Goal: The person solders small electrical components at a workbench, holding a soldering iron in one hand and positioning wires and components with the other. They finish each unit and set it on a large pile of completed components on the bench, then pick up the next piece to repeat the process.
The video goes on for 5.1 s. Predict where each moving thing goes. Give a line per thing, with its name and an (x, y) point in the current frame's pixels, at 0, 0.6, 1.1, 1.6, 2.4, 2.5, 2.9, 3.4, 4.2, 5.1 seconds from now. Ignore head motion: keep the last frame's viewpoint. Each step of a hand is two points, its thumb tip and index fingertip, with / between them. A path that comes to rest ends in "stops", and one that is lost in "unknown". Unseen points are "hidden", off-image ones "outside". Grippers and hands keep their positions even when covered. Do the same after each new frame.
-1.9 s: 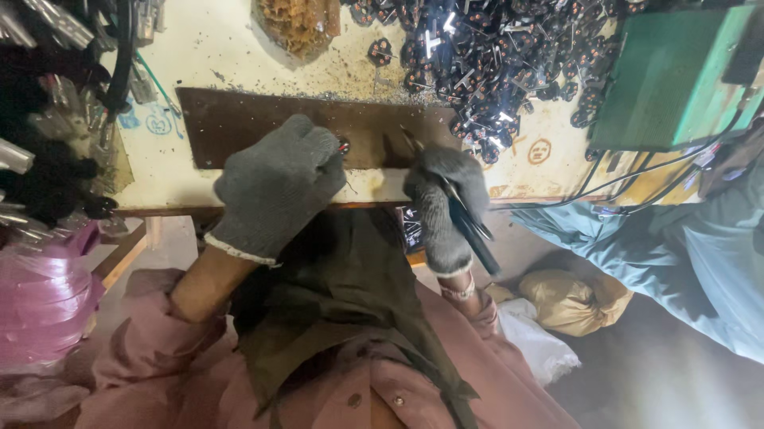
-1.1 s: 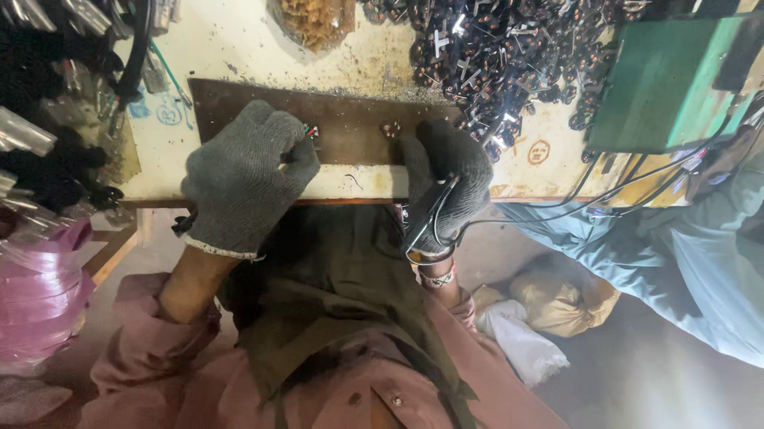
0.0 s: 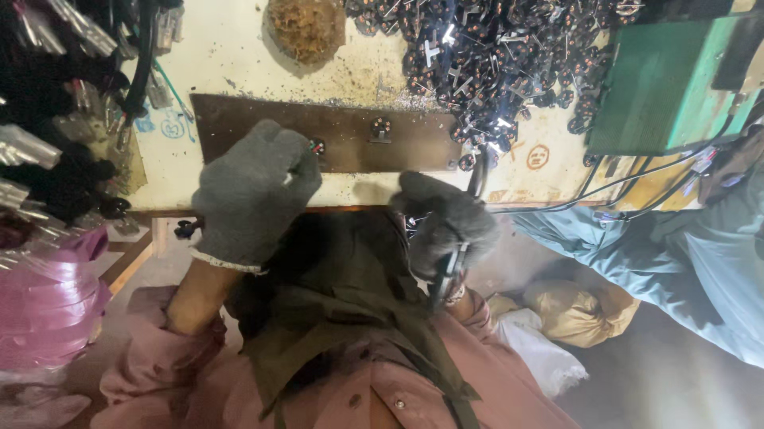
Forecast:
soldering iron with blue handle: (462, 238) (382, 212) (450, 207) (441, 203) (420, 211) (464, 229) (416, 205) (416, 212) (411, 204) (416, 182)
black cable with red and green wires: (308, 150) (345, 169) (471, 33) hidden hidden hidden hidden hidden hidden hidden
black cable with red and green wires: hidden hidden hidden hidden (342, 187) (327, 183) (333, 189) (326, 195) (338, 201) (260, 71)
small round black contact disc: (316, 147) (388, 97) (513, 10) hidden hidden hidden hidden hidden hidden hidden
left hand: (296, 174)/(295, 181) (343, 176)/(334, 167) (357, 189)/(362, 154) (169, 22)/outside (329, 203)/(323, 198) (323, 194)/(318, 188) (324, 201)/(321, 190) (316, 199)/(309, 195) (328, 210)/(326, 194) (288, 66)/(275, 69)
right hand: (448, 238)/(426, 198) (367, 191)/(367, 173) (429, 169)/(432, 153) (422, 160)/(418, 155) (376, 177)/(384, 165) (447, 207)/(464, 187) (362, 193)/(390, 164) (361, 192)/(382, 176) (353, 200)/(389, 161) (364, 168)/(409, 140)

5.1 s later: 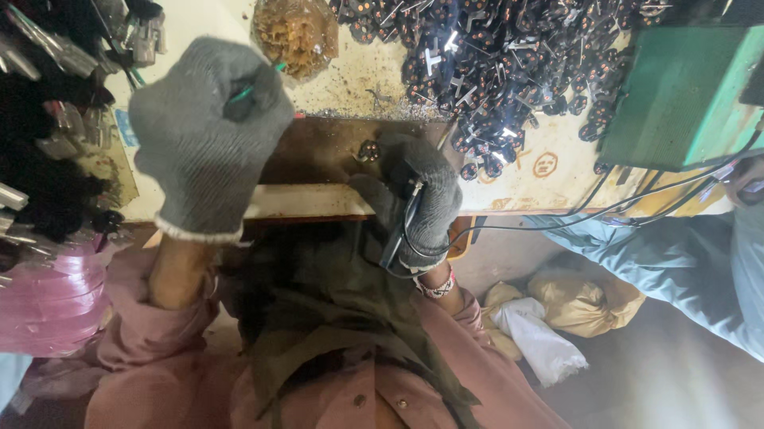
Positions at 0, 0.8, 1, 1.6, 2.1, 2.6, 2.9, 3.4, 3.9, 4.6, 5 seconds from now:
soldering iron with blue handle: (414, 199) (407, 230) (404, 229) (390, 233) (393, 231) (390, 228) (395, 224) (395, 223) (438, 232) (419, 194) (383, 236)
black cable with red and green wires: (248, 93) (333, 165) (335, 165) (333, 164) (338, 175) (338, 167) (337, 169) (338, 166) (323, 179) (325, 178) (327, 174)
small round black contact disc: (369, 151) (369, 151) (369, 151) (369, 151) (369, 151) (369, 151) (369, 151) (369, 151) (316, 195) (326, 167) (330, 169)
left hand: (278, 87)/(264, 91) (331, 176)/(326, 163) (331, 180)/(324, 168) (339, 182)/(330, 167) (343, 174)/(334, 171) (339, 176)/(328, 175) (340, 172)/(329, 166) (342, 179)/(338, 161) (324, 183)/(321, 179) (337, 179)/(322, 176) (331, 171)/(316, 167)
right hand: (361, 183)/(408, 156) (387, 220)/(392, 205) (382, 215)/(388, 200) (365, 222)/(375, 208) (368, 218)/(374, 202) (365, 221)/(372, 199) (366, 216)/(374, 193) (371, 216)/(381, 196) (405, 200)/(404, 195) (372, 168)/(376, 158) (341, 210)/(362, 189)

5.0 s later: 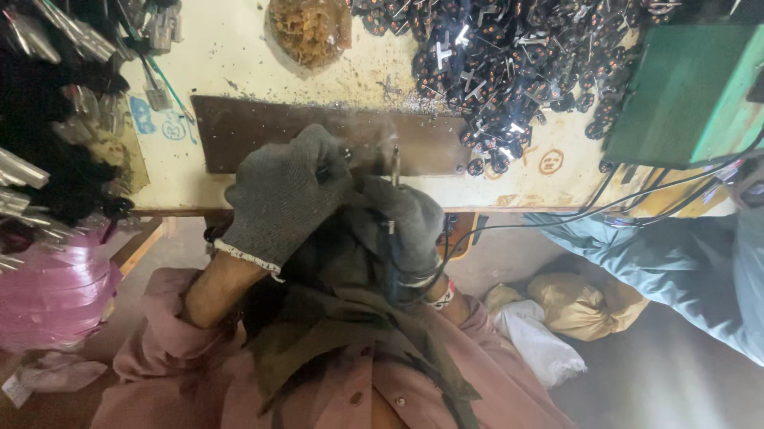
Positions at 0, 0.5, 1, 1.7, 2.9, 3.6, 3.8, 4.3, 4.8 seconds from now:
soldering iron with blue handle: (393, 226) (409, 208) (423, 206) (426, 203) (416, 204) (405, 206) (403, 210) (402, 204) (402, 202)
black cable with red and green wires: (337, 164) (339, 178) (341, 174) (347, 178) (277, 56) (348, 176) (350, 167) stops
small round black contact disc: (347, 153) (345, 151) (348, 145) (357, 156) (253, 18) (355, 160) (352, 160) (366, 167) (364, 166)
left hand: (341, 162)/(326, 157) (351, 174)/(321, 171) (334, 192)/(333, 179) (350, 187)/(345, 178) (281, 72)/(268, 71) (331, 185)/(334, 175) (343, 177)/(337, 166) (345, 173)/(342, 166) (344, 166)/(341, 162)
right hand: (351, 200)/(373, 179) (376, 195)/(386, 168) (374, 200)/(397, 158) (370, 183)/(377, 172) (382, 168)/(395, 160) (369, 181)/(383, 162) (369, 184)/(386, 166) (357, 181)/(368, 151) (360, 183)/(377, 155)

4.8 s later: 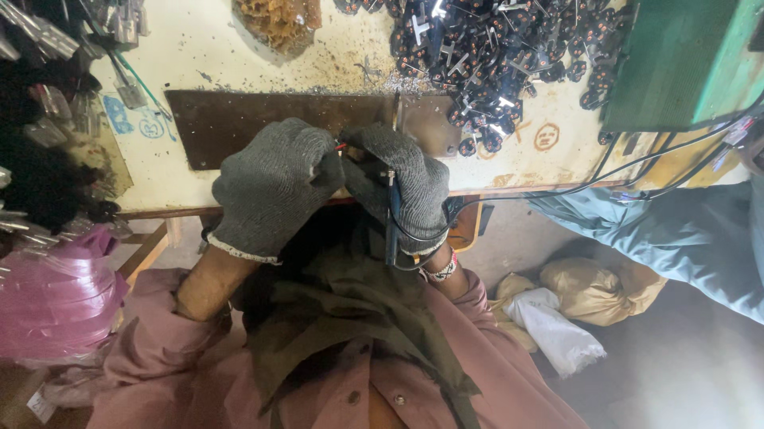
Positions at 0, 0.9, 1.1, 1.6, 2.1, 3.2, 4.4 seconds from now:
soldering iron with blue handle: (393, 186) (402, 213) (406, 208) (392, 212) (395, 217) (451, 120) (420, 169)
black cable with red and green wires: (338, 148) (337, 146) (338, 146) (338, 145) (337, 143) (294, 144) (292, 144)
small round black contact disc: (351, 151) (341, 140) (341, 140) (341, 140) (343, 140) (301, 139) (299, 139)
left hand: (328, 152)/(325, 148) (336, 163)/(329, 153) (337, 158)/(328, 156) (335, 160)/(327, 152) (340, 165)/(330, 151) (290, 149)/(287, 155) (282, 142)/(284, 148)
right hand: (349, 170)/(362, 139) (374, 200)/(378, 182) (380, 194)/(383, 175) (369, 197)/(375, 189) (367, 194)/(371, 184) (421, 94)/(437, 84) (389, 140)/(395, 114)

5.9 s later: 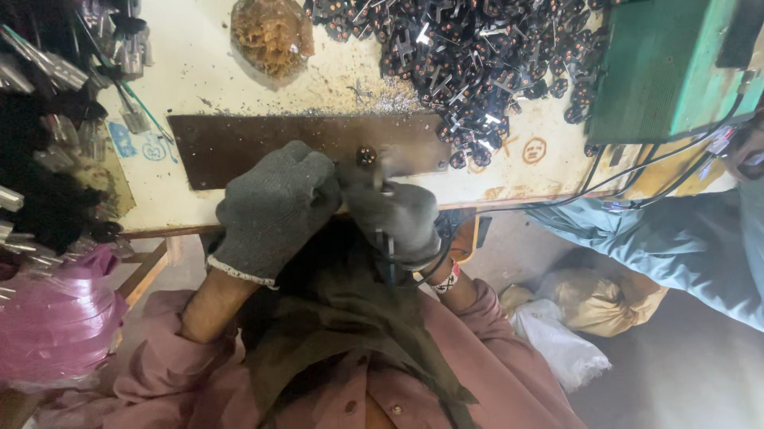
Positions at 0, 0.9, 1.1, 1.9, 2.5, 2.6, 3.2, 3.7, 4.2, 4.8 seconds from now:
soldering iron with blue handle: (386, 232) (419, 201) (414, 202) (401, 196) (403, 195) (407, 194) (419, 202) (448, 244) (400, 220) (409, 209)
black cable with red and green wires: hidden hidden hidden hidden hidden hidden (308, 189) (297, 198) (325, 209) (330, 208)
left hand: (326, 185)/(320, 185) outside (30, 137)/outside outside outside outside (263, 233)/(244, 163) (292, 213)/(290, 201) (306, 220)/(301, 204) (321, 216)/(322, 204)
right hand: (361, 201)/(357, 190) (391, 166)/(381, 153) (389, 168)/(376, 148) (371, 157)/(366, 170) (381, 159)/(383, 139) (388, 158)/(388, 142) (405, 188)/(383, 159) (381, 193)/(390, 178) (338, 212)/(357, 184) (351, 203)/(381, 173)

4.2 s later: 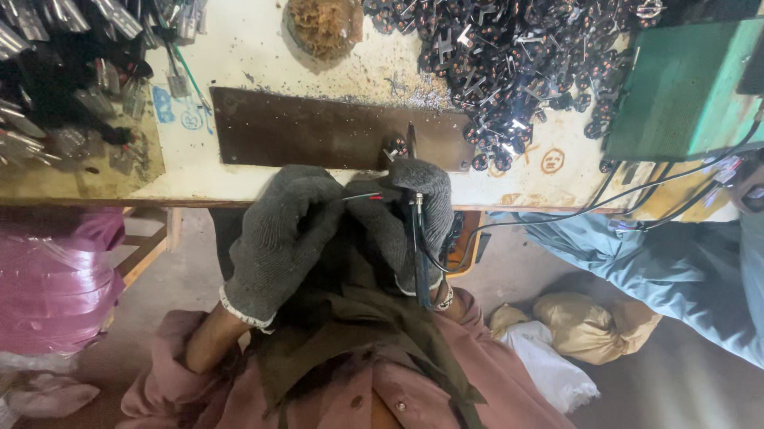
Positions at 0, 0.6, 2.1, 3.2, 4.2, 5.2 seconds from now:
soldering iron with blue handle: (418, 217) (429, 206) (417, 228) (411, 225) (463, 204) (427, 204)
black cable with red and green wires: (349, 198) (353, 197) (348, 159) (354, 158) (353, 156) (348, 166)
small round black contact disc: (396, 149) (396, 149) (396, 149) (396, 149) (363, 150) (354, 140)
left hand: (332, 205)/(329, 188) (344, 205)/(346, 193) (341, 172)/(335, 165) (354, 166)/(348, 161) (353, 164)/(354, 154) (343, 181)/(343, 172)
right hand: (358, 204)/(379, 178) (373, 195)/(406, 168) (392, 215)/(398, 198) (384, 202)/(388, 192) (448, 194)/(424, 181) (375, 188)/(395, 166)

